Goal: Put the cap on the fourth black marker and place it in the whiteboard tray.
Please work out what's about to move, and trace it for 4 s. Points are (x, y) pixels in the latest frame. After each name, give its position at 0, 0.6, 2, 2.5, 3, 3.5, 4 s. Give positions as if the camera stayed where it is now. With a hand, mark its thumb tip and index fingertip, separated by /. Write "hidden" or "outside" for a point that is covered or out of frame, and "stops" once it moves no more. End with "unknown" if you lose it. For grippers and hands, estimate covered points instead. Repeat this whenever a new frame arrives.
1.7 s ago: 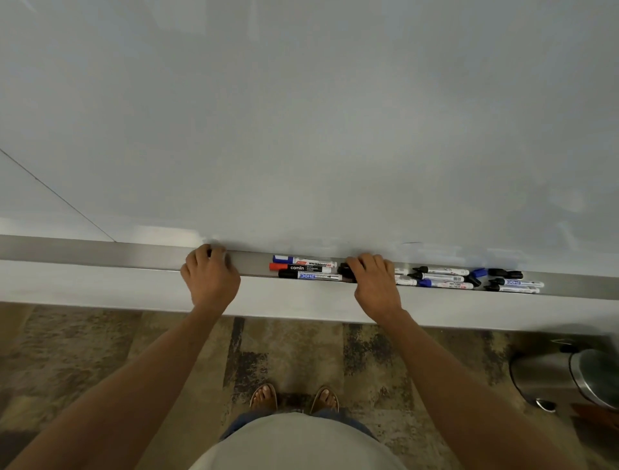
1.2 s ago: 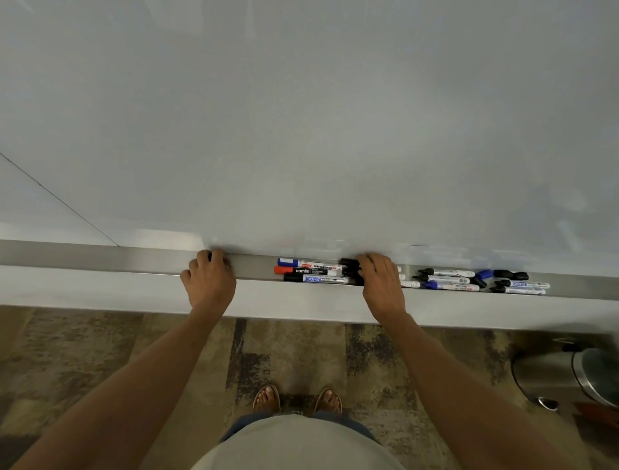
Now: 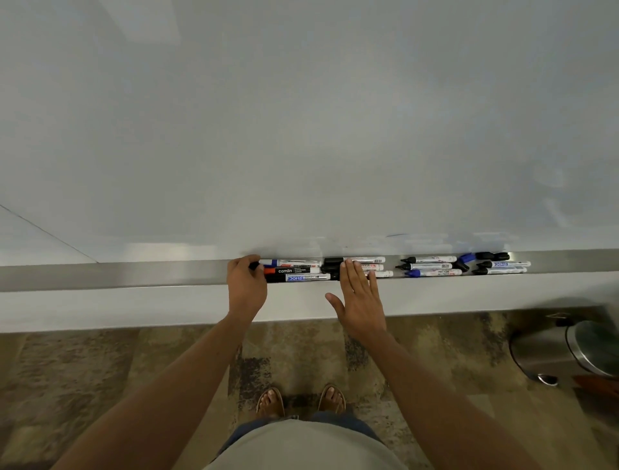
black marker cap: (253, 266) (265, 263) (362, 266) (367, 257) (369, 264) (392, 260) (399, 260)
left hand: (256, 264)/(256, 257) (269, 264)/(269, 255) (376, 268)/(375, 264) (379, 258)/(380, 255) (385, 265)/(386, 262) (392, 252)/(399, 254) (397, 258)/(404, 254)
right hand: (329, 292)/(344, 264) (341, 286)/(358, 261) (437, 269)/(434, 259) (438, 273)/(427, 254) (443, 275)/(432, 258) (451, 269)/(435, 259) (461, 279)/(442, 261)

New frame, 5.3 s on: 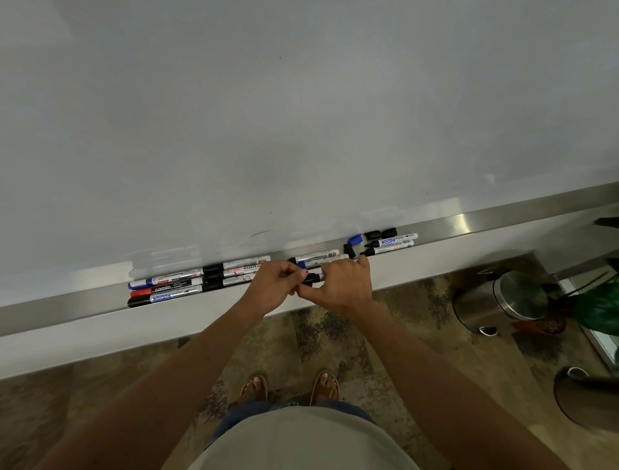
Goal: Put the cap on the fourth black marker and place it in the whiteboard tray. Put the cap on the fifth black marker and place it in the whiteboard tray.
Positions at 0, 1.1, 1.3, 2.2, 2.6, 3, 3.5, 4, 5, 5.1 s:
black marker cap: (310, 278) (289, 254) (293, 257) stops
white marker with black tip: (337, 272) (316, 250) stops
black marker cap: (349, 251) (349, 251) (347, 250) (339, 245) (297, 263) (287, 261) (291, 260) (287, 257) stops
white marker with black tip: (315, 256) (315, 256) (315, 256) (315, 256) (315, 256) (315, 256) (311, 255) (325, 248) (328, 248) (331, 245)
left hand: (303, 272)/(306, 278) (275, 296)/(264, 261) (276, 296)/(264, 262) (298, 277)/(288, 256) (302, 266)/(304, 255) (289, 265)/(284, 257) (288, 267)/(288, 258) (282, 265)/(283, 252) stops
right hand: (293, 279)/(326, 286) (324, 270)/(308, 248) (338, 269)/(327, 245) (334, 244)/(332, 241) (302, 261)/(305, 259) (338, 247)/(339, 248) (331, 247)/(334, 248) (349, 244)/(346, 243) (356, 240)/(352, 239) (359, 239)/(355, 238)

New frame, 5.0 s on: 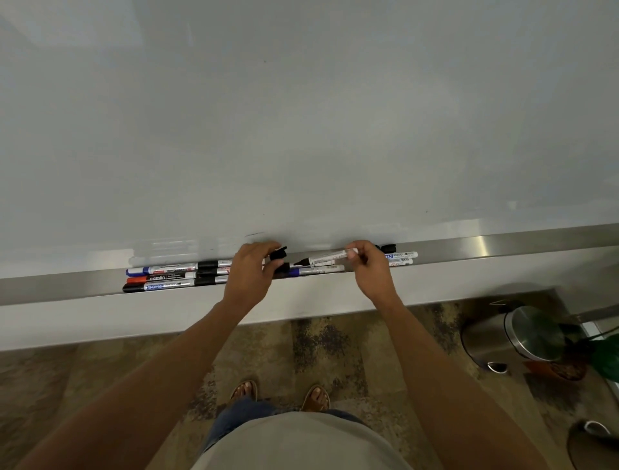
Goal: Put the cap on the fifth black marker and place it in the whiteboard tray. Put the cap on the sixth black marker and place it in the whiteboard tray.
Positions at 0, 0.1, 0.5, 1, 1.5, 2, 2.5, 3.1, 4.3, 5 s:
black marker cap: (278, 254) (277, 258) (284, 260) (283, 263) (291, 261) (290, 270) (297, 280) (315, 296) (283, 256) hidden
white marker with black tip: (324, 258) (328, 255) (322, 256) (329, 255) (319, 258) (317, 266) (323, 279) (336, 296) (307, 255) (307, 255)
blue marker cap: (354, 251) (354, 251) (354, 251) (354, 251) (354, 251) (354, 251) (354, 251) (354, 251) (352, 252) (310, 256)
left hand: (277, 260)/(278, 248) (276, 264)/(277, 252) (283, 267)/(286, 255) (283, 267)/(285, 255) (286, 266)/(290, 256) (291, 275)/(294, 266) (308, 284)/(311, 276) (307, 303)/(311, 291) (274, 264)/(274, 260) (300, 256)/(299, 254)
right hand: (351, 251)/(347, 251) (354, 251)/(350, 250) (345, 253)/(342, 251) (354, 253)/(350, 250) (343, 256)/(336, 254) (324, 264)/(338, 261) (304, 273)/(319, 293) (298, 294)/(330, 313) (348, 254)/(357, 249) (303, 262)/(312, 251)

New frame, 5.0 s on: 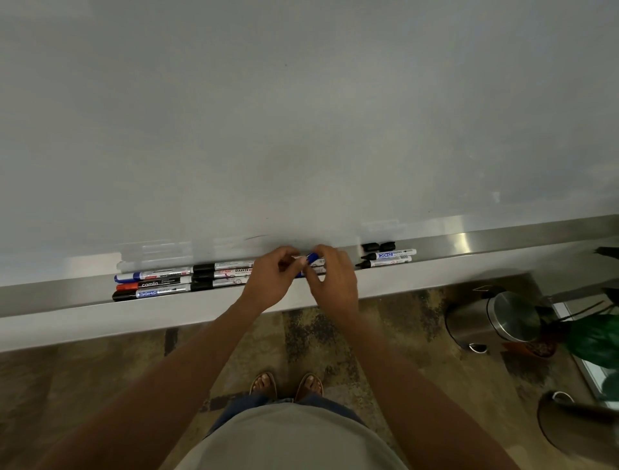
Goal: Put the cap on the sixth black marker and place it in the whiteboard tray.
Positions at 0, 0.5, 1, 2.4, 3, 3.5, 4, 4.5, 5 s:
blue marker cap: (312, 258) (290, 270) (278, 281) (291, 297) hidden hidden (287, 274) stops
white marker with blue tip: (318, 271) (316, 271) (312, 269) (326, 290) (325, 302) (314, 289) (311, 270) (312, 270) (306, 271)
left hand: (303, 259)/(301, 256) (289, 274)/(287, 267) (279, 285)/(281, 277) (300, 305)/(301, 302) (292, 312)/(300, 303) (285, 295)/(292, 286) (283, 276)/(286, 270) (285, 279)/(286, 270) (352, 264)/(370, 250)
right hand: (305, 265)/(314, 253) (311, 279)/(321, 261) (315, 274)/(314, 263) (286, 307)/(298, 290) (274, 304)/(285, 274) (269, 298)/(279, 268) (334, 288)/(309, 267) (341, 287)/(323, 265) (398, 277)/(393, 261)

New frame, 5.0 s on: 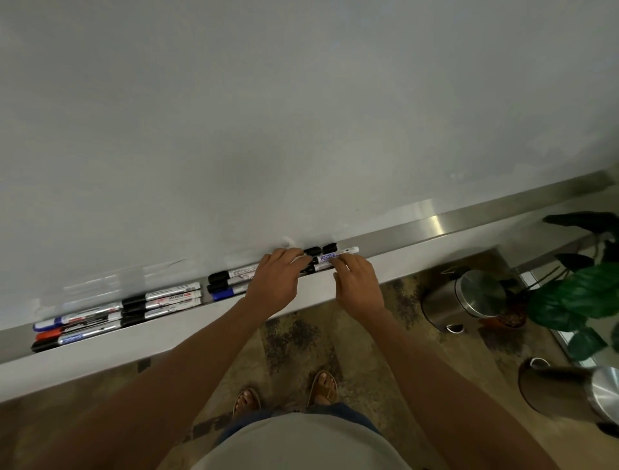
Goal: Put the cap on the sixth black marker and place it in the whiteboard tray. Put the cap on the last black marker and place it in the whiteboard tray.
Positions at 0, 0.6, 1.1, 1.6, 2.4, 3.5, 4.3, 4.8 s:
black marker cap: (312, 251) (314, 251) (309, 255) (303, 260) (303, 262) (323, 267) (364, 241) (351, 239)
white marker with black tip and blue label: (334, 255) (334, 252) (333, 258) (334, 254) (332, 260) (348, 270) (389, 251) (376, 248)
white marker with black tip and blue label: (327, 265) (327, 265) (327, 265) (327, 265) (327, 265) (327, 265) (347, 249) (323, 254)
left hand: (290, 273)/(308, 256) (305, 266)/(319, 252) (299, 265)/(299, 259) (299, 265)/(304, 257) (300, 265)/(304, 259) (331, 274)/(329, 260) (332, 255)/(336, 243) (313, 259)/(317, 248)
right hand: (340, 279)/(334, 262) (349, 271)/(339, 260) (346, 269)/(341, 259) (361, 264)/(338, 247) (340, 268)/(325, 256) (334, 267)/(343, 273) (383, 253)/(378, 242) (374, 249)/(366, 239)

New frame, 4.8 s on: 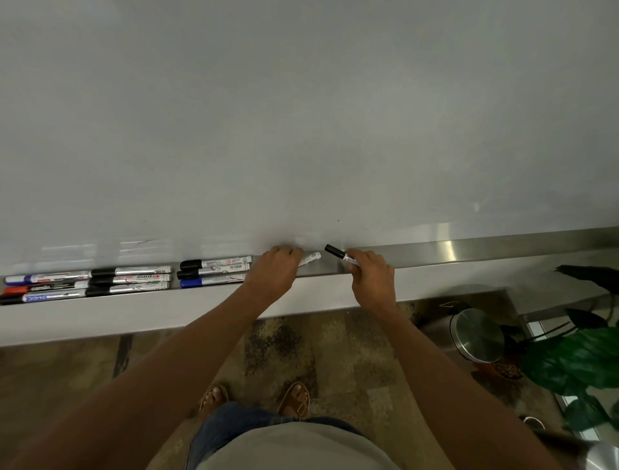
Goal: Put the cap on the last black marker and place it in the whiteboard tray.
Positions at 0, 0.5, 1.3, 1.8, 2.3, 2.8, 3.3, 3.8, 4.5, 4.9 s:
black marker cap: (335, 251) (285, 265) hidden hidden (267, 271) stops
white marker with black tip and blue label: (357, 265) (309, 263) (312, 268) stops
black marker cap: hidden hidden (238, 268) (224, 253) (214, 262) (214, 265) (217, 268) (208, 265) (223, 286) (242, 282)
white marker with black tip and blue label: (303, 262) (256, 266) (236, 273) (241, 275) (243, 259) (241, 260) (231, 265) (215, 265) (219, 293) (246, 290)
left hand: (289, 264)/(296, 254) (258, 269)/(260, 258) (254, 279)/(249, 268) (231, 261)/(228, 248) (223, 267)/(227, 258) (220, 269)/(227, 260) (220, 273)/(223, 265) (215, 265)/(217, 265) (225, 283)/(223, 290) (199, 281)/(199, 279)
right hand: (355, 265)/(350, 254) (308, 269)/(300, 257) (254, 265)/(254, 265) (273, 264)/(269, 261) (279, 250)/(276, 249) (272, 252)/(272, 252) (267, 255)/(262, 258) (233, 265)/(250, 263) (210, 287)/(244, 292) (240, 284)/(258, 280)

